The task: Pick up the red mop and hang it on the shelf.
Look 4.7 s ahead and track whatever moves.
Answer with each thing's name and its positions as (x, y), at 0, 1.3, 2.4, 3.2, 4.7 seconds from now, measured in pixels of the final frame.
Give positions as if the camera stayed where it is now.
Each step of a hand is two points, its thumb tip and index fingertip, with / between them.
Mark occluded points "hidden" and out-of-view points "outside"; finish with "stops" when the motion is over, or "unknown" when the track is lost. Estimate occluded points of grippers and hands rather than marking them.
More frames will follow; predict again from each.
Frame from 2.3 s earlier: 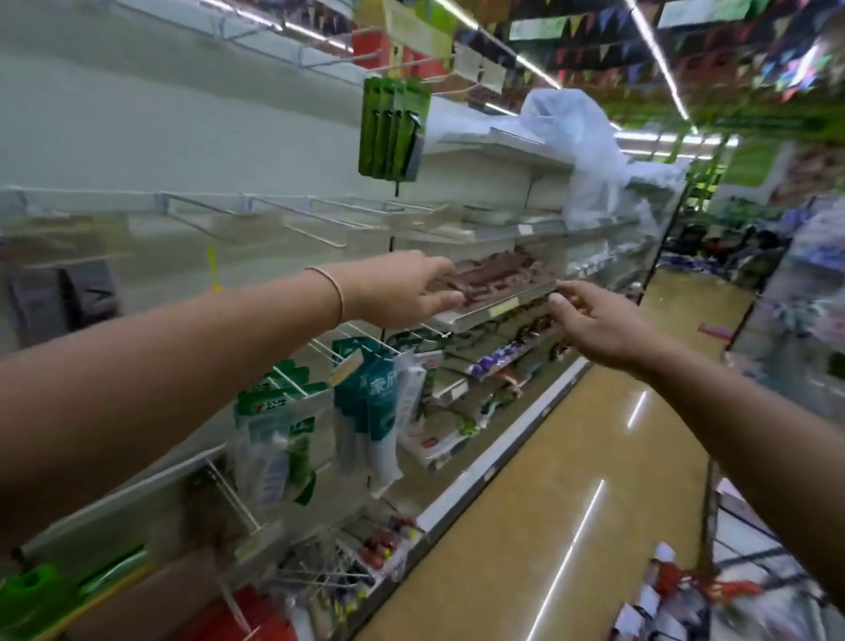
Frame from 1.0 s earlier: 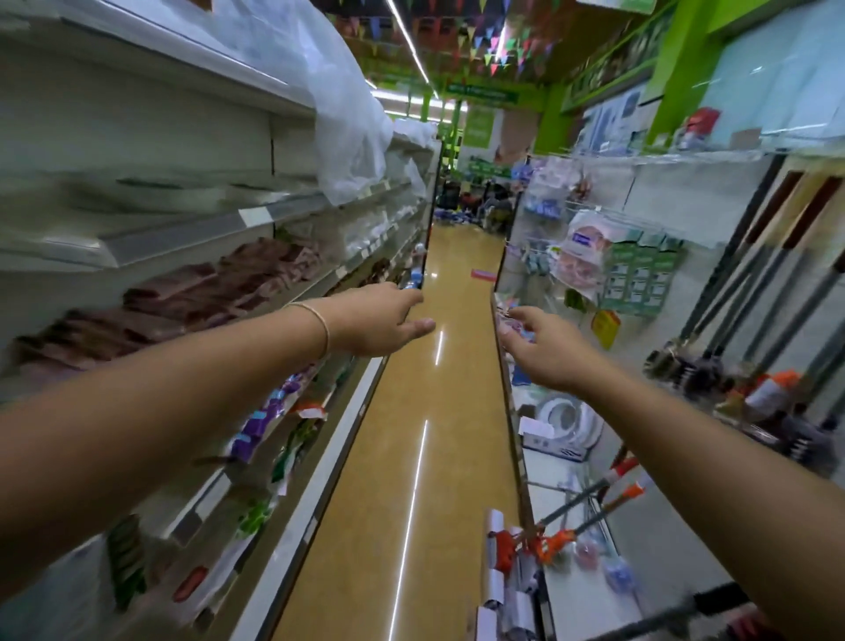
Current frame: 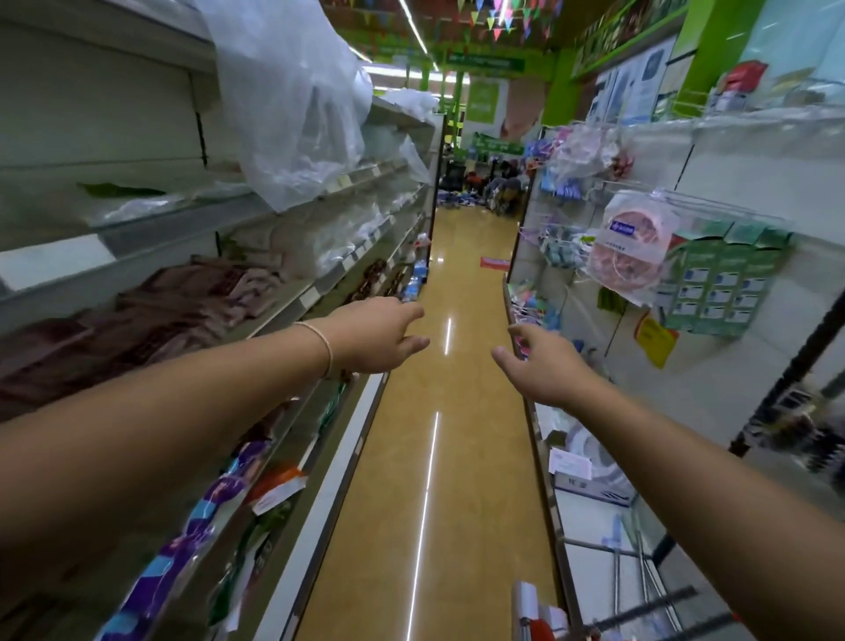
red-handled sponge mop: (654, 605) (654, 605) (654, 605) (731, 595) (638, 554)
left hand: (432, 336)/(421, 313) (597, 281)/(597, 276) (752, 440)/(762, 443) (757, 539)/(761, 541) (649, 503)/(644, 504)
right hand: (490, 347)/(510, 324) (636, 300)/(658, 301) (788, 474)/(823, 499) (774, 530)/(795, 557) (657, 482)/(664, 493)

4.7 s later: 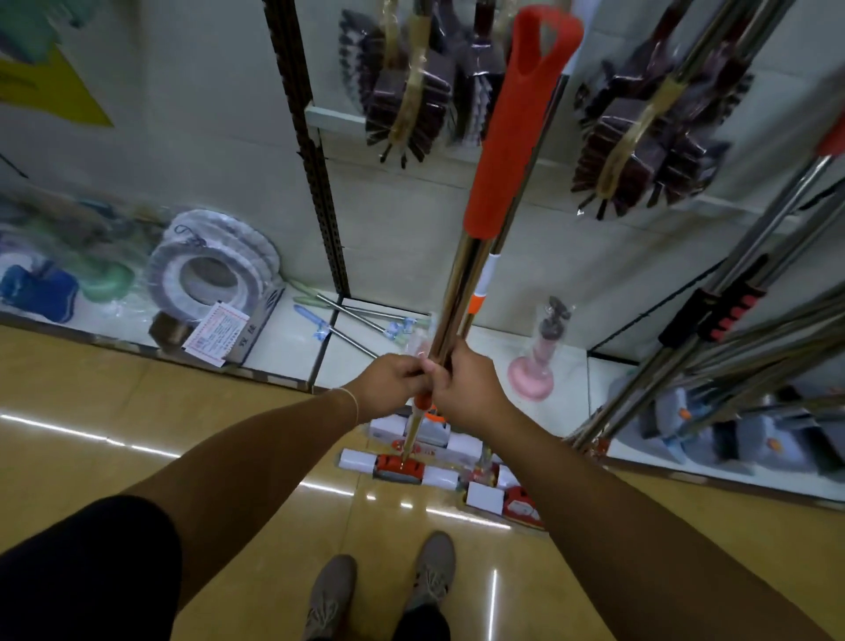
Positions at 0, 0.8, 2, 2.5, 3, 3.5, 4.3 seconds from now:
red-handled sponge mop: (429, 381) (556, 464) hidden hidden hidden hidden hidden
left hand: (436, 377)/(438, 387) (666, 444)/(674, 442) unknown
right hand: (426, 357)/(433, 350) (655, 384)/(653, 371) unknown

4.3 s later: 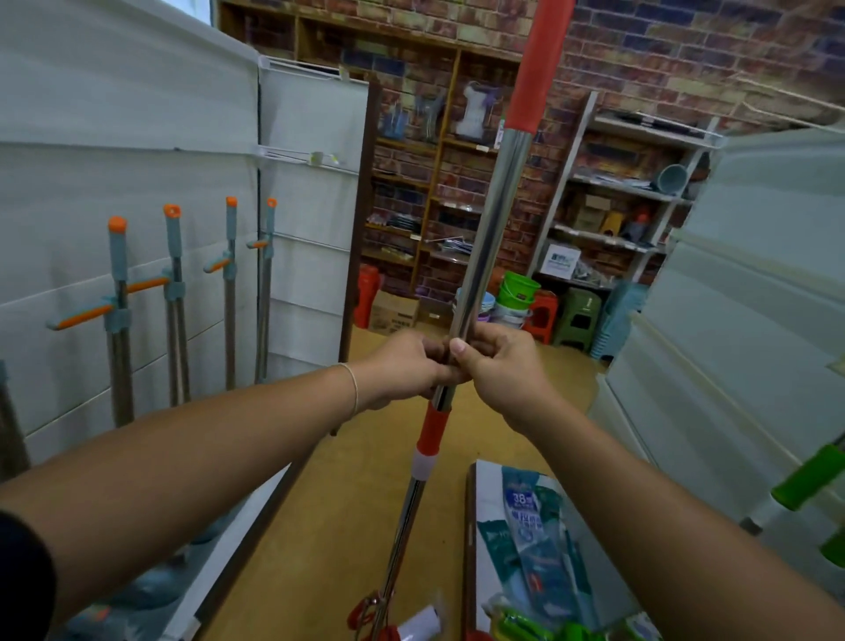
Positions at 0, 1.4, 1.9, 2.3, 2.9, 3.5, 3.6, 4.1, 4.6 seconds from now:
red-handled sponge mop: (434, 423) (494, 298) (548, 288) (569, 276) (592, 257) (607, 263) (612, 266) (653, 288) (679, 294)
left hand: (466, 373)/(468, 367) (556, 224)/(558, 230) (618, 223)/(622, 228) (640, 214)/(648, 224) (678, 204)/(684, 217) (702, 210)/(703, 219) (708, 213)/(711, 222) (752, 224)/(758, 234) (778, 231)/(787, 243)
right hand: (455, 343)/(444, 333) (525, 263)/(527, 270) (624, 191)/(625, 196) (641, 180)/(643, 187) (674, 173)/(673, 181) (700, 178)/(695, 188) (709, 182)/(704, 193) (761, 197)/(764, 205) (785, 206)/(781, 213)

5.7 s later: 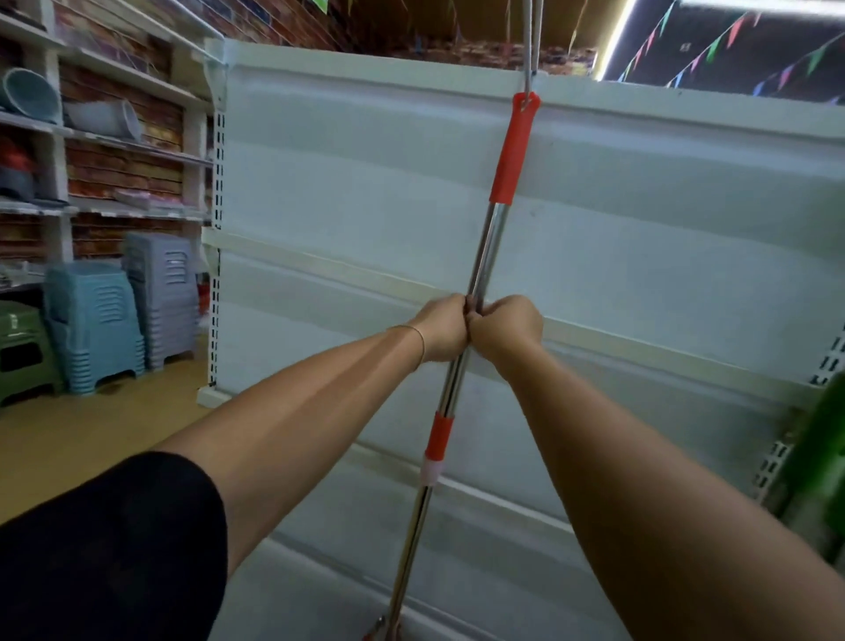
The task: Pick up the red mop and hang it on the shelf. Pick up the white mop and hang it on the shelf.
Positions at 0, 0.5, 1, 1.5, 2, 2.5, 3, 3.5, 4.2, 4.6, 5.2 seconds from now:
red-handled sponge mop: (441, 430) (422, 443) (428, 456) (428, 456) hidden hidden hidden hidden hidden hidden hidden
left hand: (468, 315)/(479, 328) (423, 434)/(426, 456) (680, 631)/(660, 594) outside unknown
right hand: (470, 308)/(477, 322) (516, 469)/(525, 457) outside/(739, 629) unknown

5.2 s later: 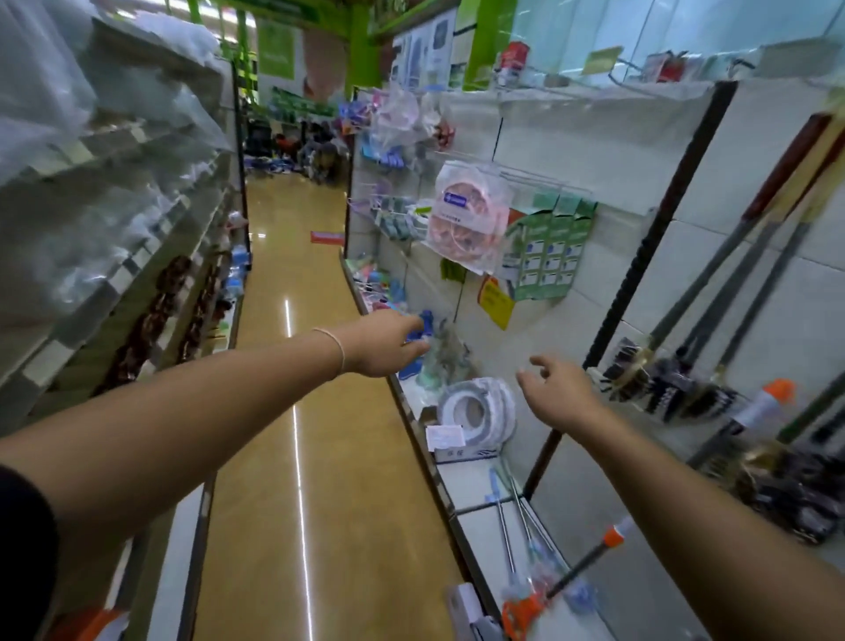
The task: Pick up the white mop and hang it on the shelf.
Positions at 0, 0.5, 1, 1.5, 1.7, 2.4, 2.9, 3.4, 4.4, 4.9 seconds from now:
white and orange sponge mop: (625, 527) (625, 527) (625, 527) (625, 527) (625, 527) (629, 523) (603, 537) (579, 538) (614, 428) (812, 546)
left hand: (431, 341)/(417, 337) (505, 342)/(496, 341) (589, 346)/(579, 343) (632, 412)/(624, 413) (632, 441)/(626, 442) (609, 483)/(609, 482) (602, 519)/(611, 517) (577, 522)/(581, 525) (590, 408)/(589, 430) (745, 517)/(747, 560)
right hand: (518, 369)/(531, 360) (581, 381)/(596, 380) (649, 392)/(662, 399) (668, 465)/(680, 479) (653, 490)/(667, 507) (645, 479)/(659, 493) (616, 494)/(618, 502) (593, 493)/(594, 500) (622, 360)/(619, 365) outside/(821, 444)

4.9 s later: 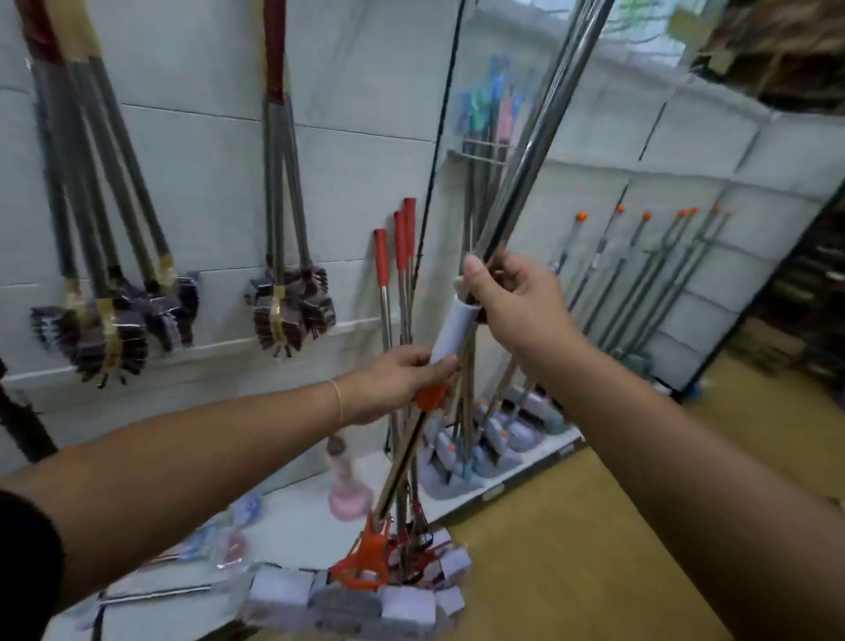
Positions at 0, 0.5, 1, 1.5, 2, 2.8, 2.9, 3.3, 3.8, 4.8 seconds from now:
white and orange sponge mop: (452, 334) (695, 341) outside outside outside outside outside outside outside outside
left hand: (457, 357)/(454, 374) (703, 364)/(688, 379) outside outside outside outside outside outside outside outside
right hand: (465, 255)/(463, 283) (744, 268)/(730, 288) outside outside outside outside outside outside outside outside

